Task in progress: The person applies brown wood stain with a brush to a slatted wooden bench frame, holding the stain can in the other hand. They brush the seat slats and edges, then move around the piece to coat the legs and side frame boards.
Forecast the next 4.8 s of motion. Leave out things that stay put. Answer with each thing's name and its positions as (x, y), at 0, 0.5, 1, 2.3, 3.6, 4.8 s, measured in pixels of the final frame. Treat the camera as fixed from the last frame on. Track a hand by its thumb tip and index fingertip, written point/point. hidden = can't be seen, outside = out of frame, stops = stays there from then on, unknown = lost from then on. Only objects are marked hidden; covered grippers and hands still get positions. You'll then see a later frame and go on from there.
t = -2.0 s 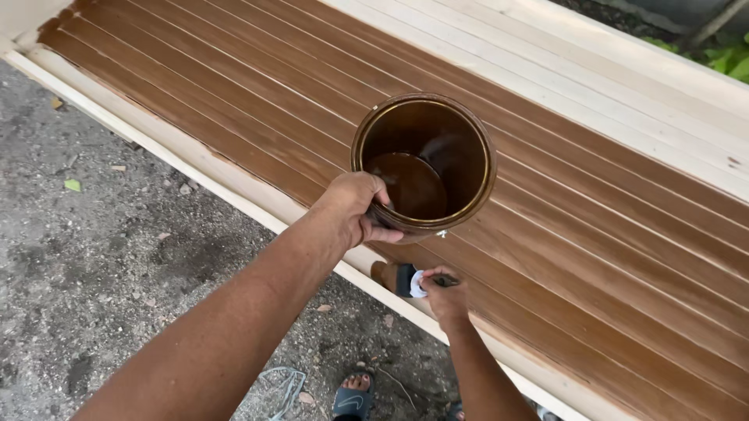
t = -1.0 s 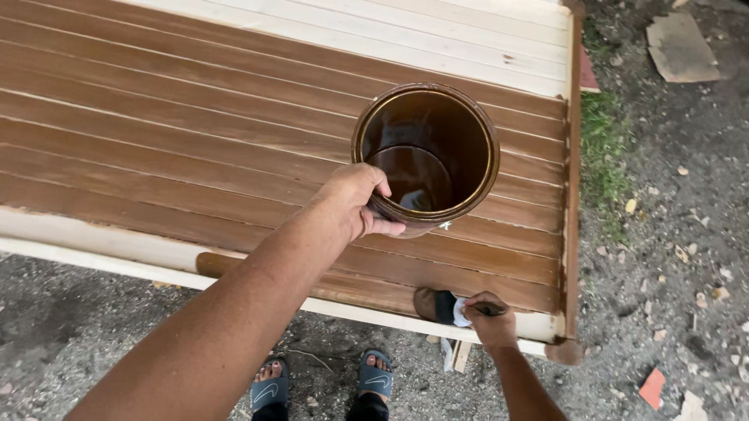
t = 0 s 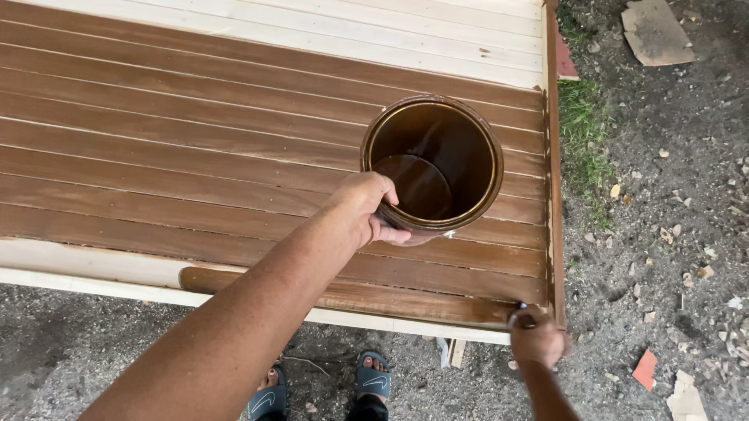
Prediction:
open can of brown wood stain: (432, 165) (436, 165) (444, 171) (438, 166) (368, 137) (446, 145)
paintbrush with white wrap: (518, 316) (527, 322) (543, 316) (486, 307) (346, 284) (548, 313)
left hand: (394, 198)/(392, 190) (398, 198)/(398, 192) (406, 203)/(406, 193) (401, 200)/(401, 191) (334, 173)/(339, 166) (407, 183)/(408, 176)
right hand: (518, 312)/(516, 315) (531, 323)/(533, 320) (540, 310)/(541, 307) (487, 311)/(488, 301) (348, 285)/(348, 281) (550, 301)/(548, 298)

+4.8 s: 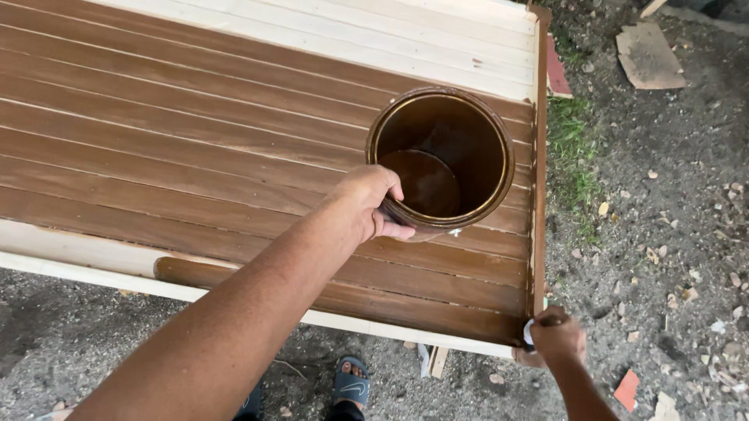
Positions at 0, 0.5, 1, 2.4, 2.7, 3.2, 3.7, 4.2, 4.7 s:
open can of brown wood stain: (440, 159) (427, 157) (422, 157) (347, 143) (351, 129) (280, 130) (301, 116) (358, 134) (357, 123)
paintbrush with white wrap: (532, 332) (508, 330) (506, 329) (435, 301) (464, 305) (275, 271) (412, 302) (504, 328) (506, 326)
left hand: (399, 193)/(401, 186) (388, 190)/(390, 183) (383, 191)/(384, 182) (314, 180)/(321, 174) (312, 170)/(319, 163) (243, 173)/(257, 167) (266, 157)/(278, 152) (315, 172)/(324, 166) (313, 160)/(325, 156)
right hand: (535, 321)/(534, 318) (498, 323)/(494, 326) (504, 321)/(501, 324) (436, 294)/(441, 291) (463, 299)/(467, 297) (274, 262)/(277, 260) (415, 300)/(416, 299) (510, 321)/(512, 322) (511, 313)/(513, 311)

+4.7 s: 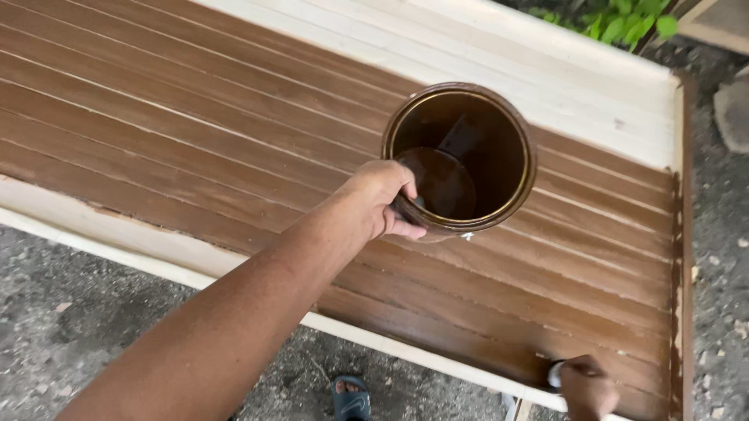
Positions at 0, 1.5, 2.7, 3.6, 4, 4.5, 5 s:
open can of brown wood stain: (459, 159) (306, 113) (356, 127) (369, 130) (447, 166) (526, 193) (538, 203)
paintbrush with white wrap: (558, 372) (311, 287) (387, 320) (315, 289) (368, 315) (462, 359) (547, 394)
left hand: (413, 191)/(416, 185) (264, 147)/(278, 146) (310, 160)/(321, 157) (323, 159)/(333, 157) (401, 189)/(404, 188) (480, 213)/(479, 207) (494, 223)/(489, 217)
right hand: (565, 359)/(566, 357) (314, 285)/(315, 279) (381, 312)/(378, 308) (312, 284)/(317, 276) (365, 312)/(368, 302) (457, 354)/(463, 341) (541, 394)/(546, 384)

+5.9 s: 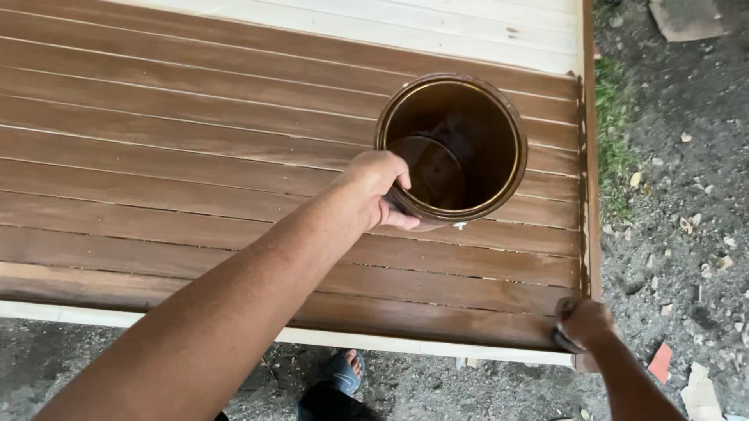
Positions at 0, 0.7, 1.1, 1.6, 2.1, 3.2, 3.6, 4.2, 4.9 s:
open can of brown wood stain: (451, 150) (403, 123) (334, 102) (228, 85) (172, 100) (130, 104) (31, 104) outside outside
paintbrush with white wrap: (565, 326) (488, 315) (416, 299) (326, 274) (247, 244) (78, 109) outside (4, 26) (46, 221)
left hand: (410, 180)/(413, 173) (359, 165)/(367, 158) (294, 149)/(306, 143) (187, 136)/(209, 130) (140, 146)/(152, 130) (99, 151)/(114, 137) (7, 150)/(48, 147) outside outside
right hand: (555, 309)/(566, 309) (484, 316)/(481, 309) (412, 297)/(408, 292) (318, 267)/(318, 267) (239, 241)/(245, 235) (90, 114)/(69, 119) outside (37, 17)/(20, 19) (51, 210)/(62, 203)

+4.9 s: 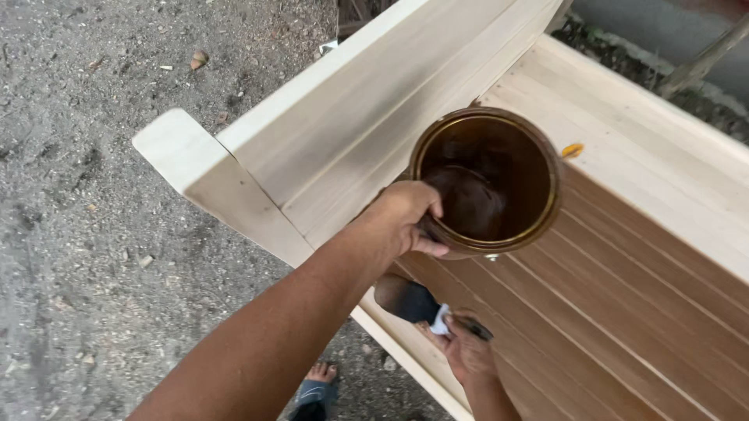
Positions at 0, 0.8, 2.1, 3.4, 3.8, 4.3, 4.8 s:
open can of brown wood stain: (485, 182) (492, 216) (575, 296) (526, 246) (524, 232) (482, 207) (474, 199)
paintbrush with white wrap: (438, 317) (387, 292) outside outside (449, 379) (348, 287) (362, 275)
left hand: (440, 208)/(444, 202) (436, 235)/(440, 232) (521, 304)/(520, 297) (477, 257)/(479, 252) (470, 245)/(474, 242) (431, 218)/(435, 217) (422, 213)/(427, 214)
right hand: (450, 314)/(456, 310) (365, 279)/(374, 277) outside outside (448, 377)/(450, 376) (348, 277)/(354, 270) (341, 255)/(347, 254)

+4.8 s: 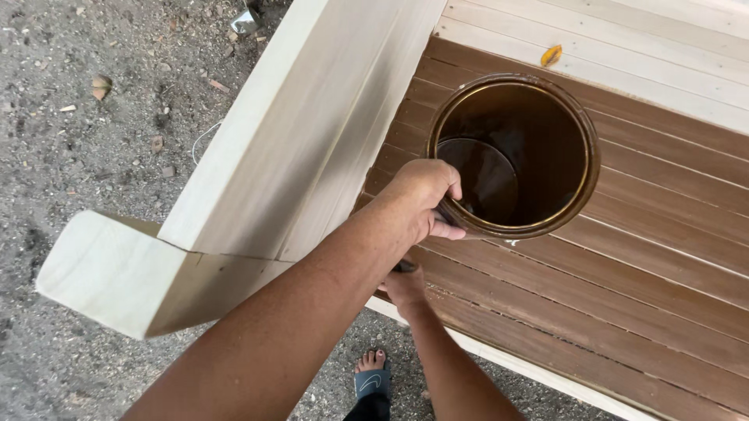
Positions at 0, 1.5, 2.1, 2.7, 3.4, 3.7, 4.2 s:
open can of brown wood stain: (511, 157) (502, 164) (500, 167) (545, 164) (493, 143) (498, 154) (501, 161)
paintbrush with white wrap: (398, 268) hidden (387, 282) (537, 329) (377, 261) (401, 292) hidden
left hand: (458, 191)/(458, 187) (452, 192)/(453, 188) (451, 199)/(450, 192) (492, 195)/(487, 187) (444, 176)/(444, 172) (448, 183)/(449, 180) (450, 190)/(451, 188)
right hand: (369, 255)/(374, 251) (342, 243)/(346, 216) (373, 252)/(380, 237) (524, 323)/(527, 313) (361, 252)/(367, 256) (406, 288)/(408, 287) (340, 278)/(345, 270)

